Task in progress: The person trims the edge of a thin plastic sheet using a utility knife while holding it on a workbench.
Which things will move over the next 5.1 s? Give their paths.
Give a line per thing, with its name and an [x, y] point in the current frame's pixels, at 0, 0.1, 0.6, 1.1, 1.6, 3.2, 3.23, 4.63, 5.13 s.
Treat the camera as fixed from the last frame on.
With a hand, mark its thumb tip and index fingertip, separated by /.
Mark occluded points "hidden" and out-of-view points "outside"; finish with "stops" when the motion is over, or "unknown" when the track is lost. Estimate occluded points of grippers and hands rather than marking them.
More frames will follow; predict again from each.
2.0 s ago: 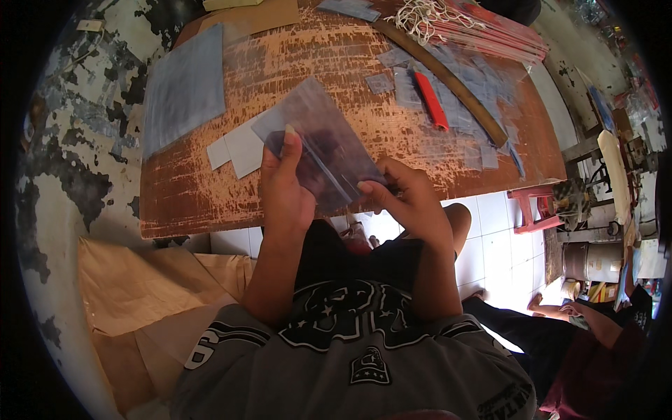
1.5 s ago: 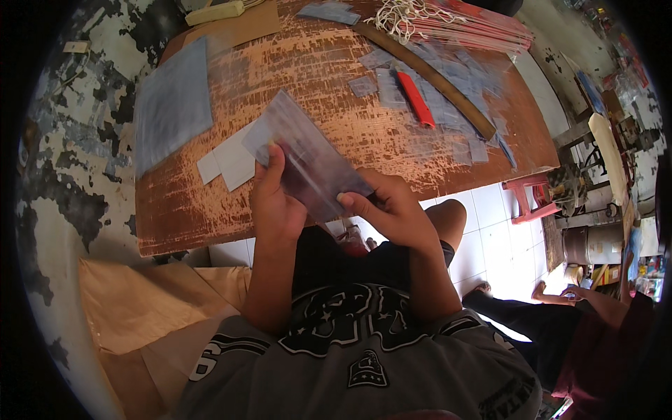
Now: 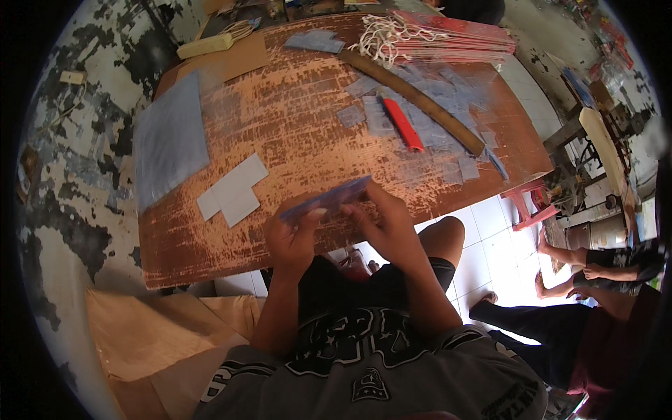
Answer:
small stack of translucent rectangular plastic sheets: [326, 198] [317, 201] [308, 204] [309, 206] [306, 207] [291, 195] [295, 188] [301, 192] [321, 184]
left hand: [314, 209]/[314, 201] [311, 208]/[311, 201] [306, 213]/[304, 207] [308, 211]/[305, 206] [312, 213]/[306, 205] [303, 207]/[297, 194] [303, 206]/[297, 193] [302, 208]/[295, 191] [293, 212]/[292, 198]
right hand: [350, 211]/[348, 190] [349, 208]/[348, 185] [346, 207]/[342, 182] [341, 205]/[329, 175] [341, 212]/[334, 192] [347, 217]/[347, 212] [346, 218]/[347, 214] [335, 236]/[334, 225] [350, 225]/[348, 224]

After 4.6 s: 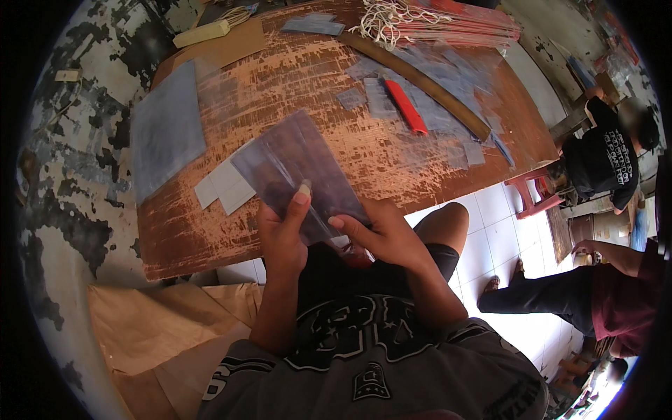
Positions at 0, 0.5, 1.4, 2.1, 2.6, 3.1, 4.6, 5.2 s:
small stack of translucent rectangular plastic sheets: [300, 176] [320, 168] [384, 137] [362, 144] [328, 143] [311, 124] [307, 148] [305, 154]
left hand: [301, 193]/[294, 176] [291, 198]/[291, 183] [281, 238]/[273, 227] [296, 248]/[288, 228] [294, 246]/[289, 229] [294, 247]/[290, 230] [292, 225]/[285, 211] [265, 205]/[259, 189]
right hand: [336, 223]/[335, 211] [351, 210]/[350, 210] [406, 179]/[401, 201] [381, 185]/[373, 197] [347, 177]/[342, 195] [327, 152]/[327, 172] [327, 180]/[326, 192] [328, 188]/[328, 197]

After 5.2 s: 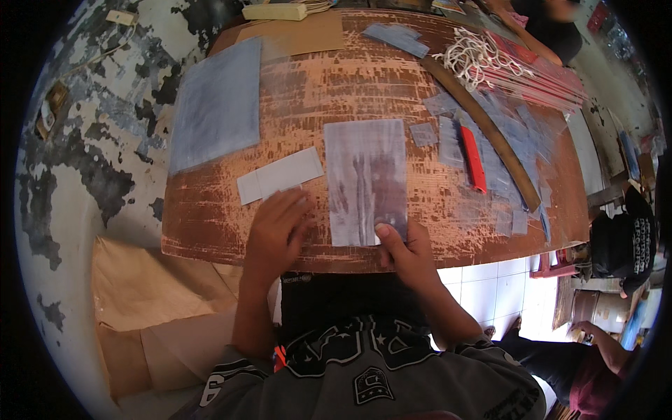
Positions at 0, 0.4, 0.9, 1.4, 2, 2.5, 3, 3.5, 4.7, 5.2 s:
small stack of translucent rectangular plastic sheets: [366, 183] [371, 181] [369, 182] [368, 181] [357, 188] [358, 188] [343, 201] [345, 203] [342, 202] [334, 201]
white T-shaped card template: [279, 177] [281, 179] [271, 175] [239, 179] stops
left hand: [310, 220]/[309, 204] [276, 194]/[261, 162] [259, 191]/[246, 167] [212, 187]/[200, 171] [326, 201]/[306, 155] [328, 203]/[306, 156] [309, 182]/[291, 147] [311, 183]/[290, 155] [315, 192]/[315, 174] [315, 198]/[315, 179]
right hand: [382, 226]/[377, 231] [384, 223]/[379, 228] [382, 224]/[379, 232] [381, 226]/[379, 236] [374, 237]/[372, 242] [374, 238]/[370, 238] [367, 247]/[369, 252] [371, 246]/[368, 246] [369, 248]/[368, 251] [362, 249]/[360, 246]

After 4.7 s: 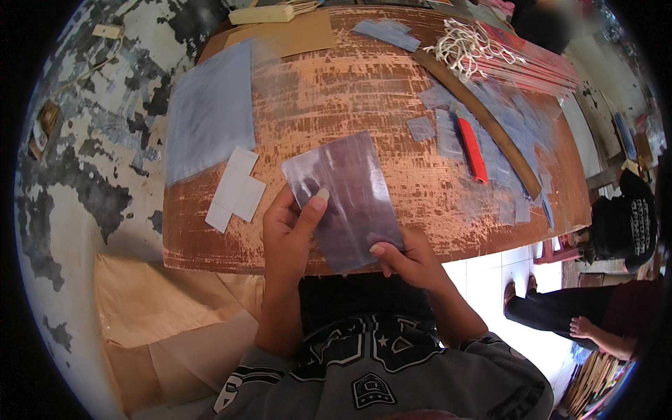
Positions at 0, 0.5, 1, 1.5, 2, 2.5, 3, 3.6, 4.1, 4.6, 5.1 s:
small stack of translucent rectangular plastic sheets: [344, 202] [336, 201] [366, 183] [360, 185] [351, 195] [343, 196] [344, 194] [341, 195] stops
left hand: [317, 194]/[315, 175] [317, 200]/[315, 180] [359, 226]/[351, 203] [356, 222]/[331, 195] [327, 221]/[322, 209] [331, 225]/[326, 205] [333, 224]/[330, 203] [330, 225]/[328, 205] stops
right hand: [374, 247]/[374, 250] [368, 248]/[365, 245] [388, 227]/[380, 223] [380, 226]/[374, 228] [376, 241]/[373, 244] [370, 244]/[372, 247] [367, 242]/[368, 239] [364, 247]/[366, 240] [363, 247]/[365, 239] [363, 248]/[367, 243] [363, 247]/[366, 244]

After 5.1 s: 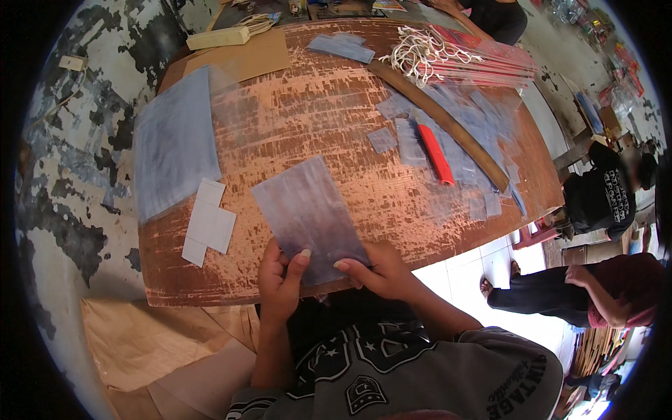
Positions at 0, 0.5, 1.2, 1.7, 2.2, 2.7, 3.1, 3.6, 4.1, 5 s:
small stack of translucent rectangular plastic sheets: [311, 220] [310, 221] [305, 217] [306, 219] [313, 232] [314, 233] [314, 234] [315, 234] [310, 245] [304, 258]
left hand: [304, 251]/[299, 231] [301, 251]/[296, 227] [294, 242]/[296, 229] [295, 243]/[295, 227] [307, 259]/[274, 220] [309, 262]/[269, 219] [305, 260]/[268, 218] [291, 251]/[264, 214] [279, 246]/[251, 211] [266, 243]/[243, 215]
right hand: [340, 265]/[343, 261] [340, 266]/[341, 260] [350, 253]/[349, 256] [351, 252]/[348, 253] [356, 249]/[355, 202] [357, 253]/[354, 205] [357, 256]/[353, 206] [356, 256]/[356, 205] [352, 269]/[351, 212] [349, 285]/[344, 223]

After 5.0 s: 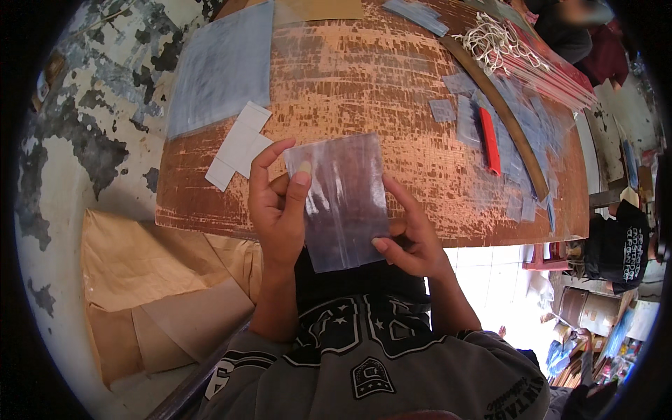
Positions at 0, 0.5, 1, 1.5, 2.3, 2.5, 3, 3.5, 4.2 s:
small stack of translucent rectangular plastic sheets: [340, 203] [339, 203] [335, 207] [350, 234] [348, 248] [353, 254] [372, 226] [379, 185] [369, 192]
left hand: [304, 176]/[287, 143] [303, 170]/[287, 146] [291, 170]/[279, 150] [317, 195]/[305, 170] [322, 201]/[310, 176] [326, 205]/[317, 178] [345, 188]/[345, 172] [379, 138]/[377, 125] [366, 136]/[364, 123]
right hand: [376, 244]/[389, 179] [375, 243]/[385, 181] [375, 244]/[382, 179] [385, 205]/[384, 163] [388, 212]/[383, 182] [394, 220]/[389, 189] [417, 195]/[417, 167] [423, 160]/[427, 140] [413, 164]/[415, 141]

